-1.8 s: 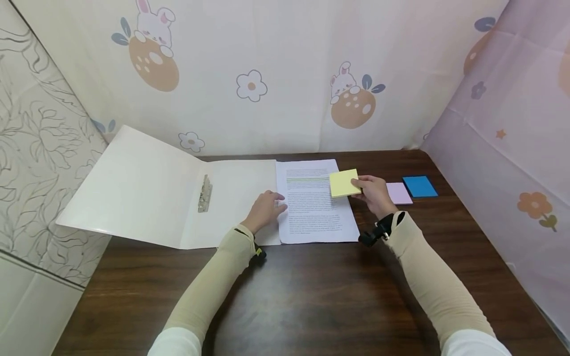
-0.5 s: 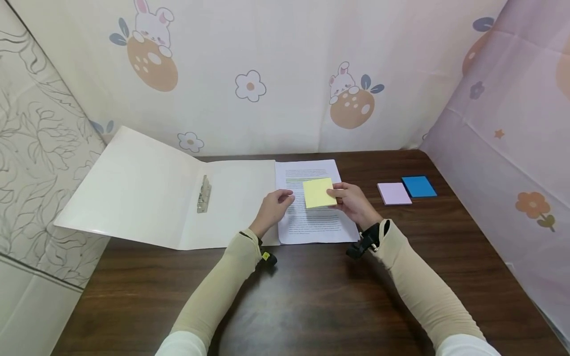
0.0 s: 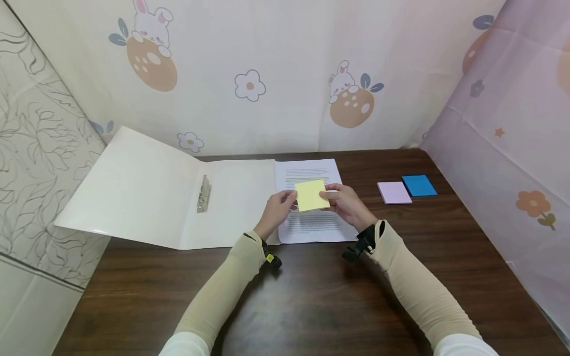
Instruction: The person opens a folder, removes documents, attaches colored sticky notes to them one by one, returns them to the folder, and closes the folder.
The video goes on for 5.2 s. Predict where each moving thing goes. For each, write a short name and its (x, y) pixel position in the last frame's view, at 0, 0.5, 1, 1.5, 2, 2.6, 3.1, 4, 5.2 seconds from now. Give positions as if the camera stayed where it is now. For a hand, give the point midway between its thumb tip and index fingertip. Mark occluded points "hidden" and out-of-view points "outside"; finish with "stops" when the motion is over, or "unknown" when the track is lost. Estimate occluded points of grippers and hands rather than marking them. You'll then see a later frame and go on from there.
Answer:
yellow sticky note pad: (312, 195) (306, 199) (306, 203) (304, 204) (302, 207) (304, 210) (303, 217) (266, 210) (229, 238)
single yellow sticky note: hidden hidden hidden hidden (304, 202) (303, 201) (304, 206) (324, 185) (324, 190)
left hand: (305, 192) (305, 196) (306, 198) (306, 199) (303, 197) (304, 199) (306, 207) (268, 202) (236, 227)
right hand: (330, 191) (324, 195) (317, 196) (308, 207) (311, 203) (314, 199) (315, 200) (333, 187) (333, 192)

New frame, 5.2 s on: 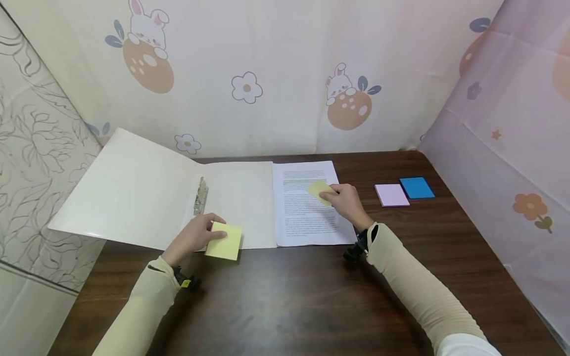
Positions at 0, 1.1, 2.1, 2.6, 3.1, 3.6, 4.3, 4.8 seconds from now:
yellow sticky note pad: (224, 241) (184, 266) (172, 276) stops
left hand: (232, 230) (188, 258) (172, 265) (183, 260) (225, 243) (261, 240) (273, 236) (281, 215)

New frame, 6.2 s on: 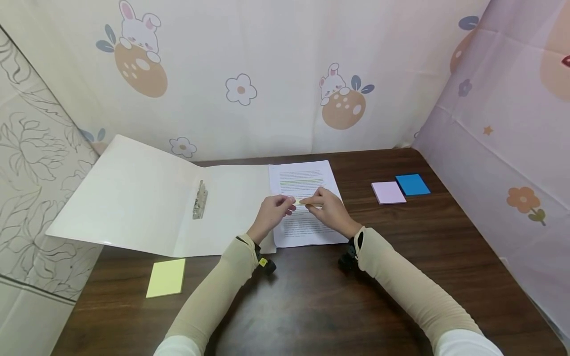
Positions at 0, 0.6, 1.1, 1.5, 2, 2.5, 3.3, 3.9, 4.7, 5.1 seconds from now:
right hand: (313, 205) (311, 207) (309, 202) (316, 195) (313, 193) (311, 192) (310, 194) (310, 199) (307, 201) (300, 202)

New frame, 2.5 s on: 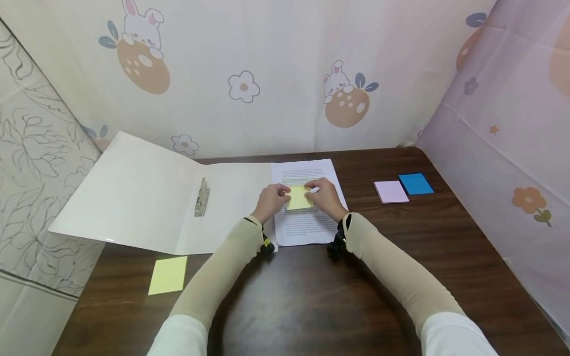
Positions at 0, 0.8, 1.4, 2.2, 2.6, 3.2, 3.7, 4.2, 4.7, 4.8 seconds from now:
right hand: (314, 191) (313, 193) (313, 198) (309, 200) (302, 201) (304, 200) (308, 200) (314, 202) stops

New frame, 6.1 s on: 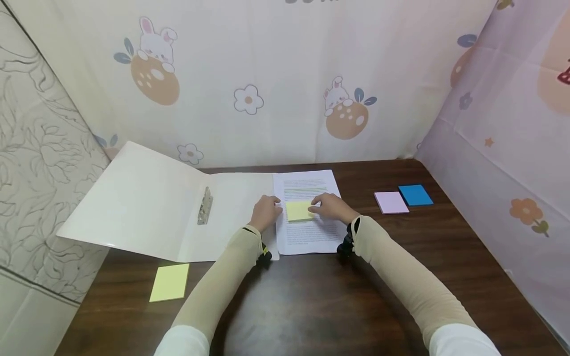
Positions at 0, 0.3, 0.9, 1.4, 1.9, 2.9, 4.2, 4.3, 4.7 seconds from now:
right hand: (319, 208) (323, 205) (339, 196) (360, 192) (376, 195) (394, 206) (396, 207) (395, 207) (399, 202)

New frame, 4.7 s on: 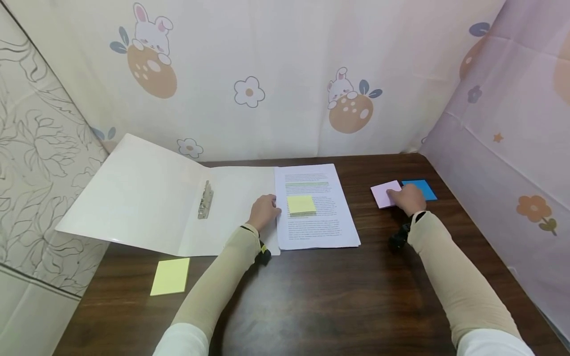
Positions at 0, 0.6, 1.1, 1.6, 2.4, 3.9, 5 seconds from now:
pink sticky note pad: (387, 194) (379, 192) (375, 191) (370, 188) (355, 189) (328, 192) (311, 196)
left hand: (285, 205) (285, 205) (285, 205) (285, 204) (285, 202) (295, 193) (307, 195)
right hand: (403, 198) (398, 188) (394, 186) (390, 183) (374, 183) (346, 186) (328, 193)

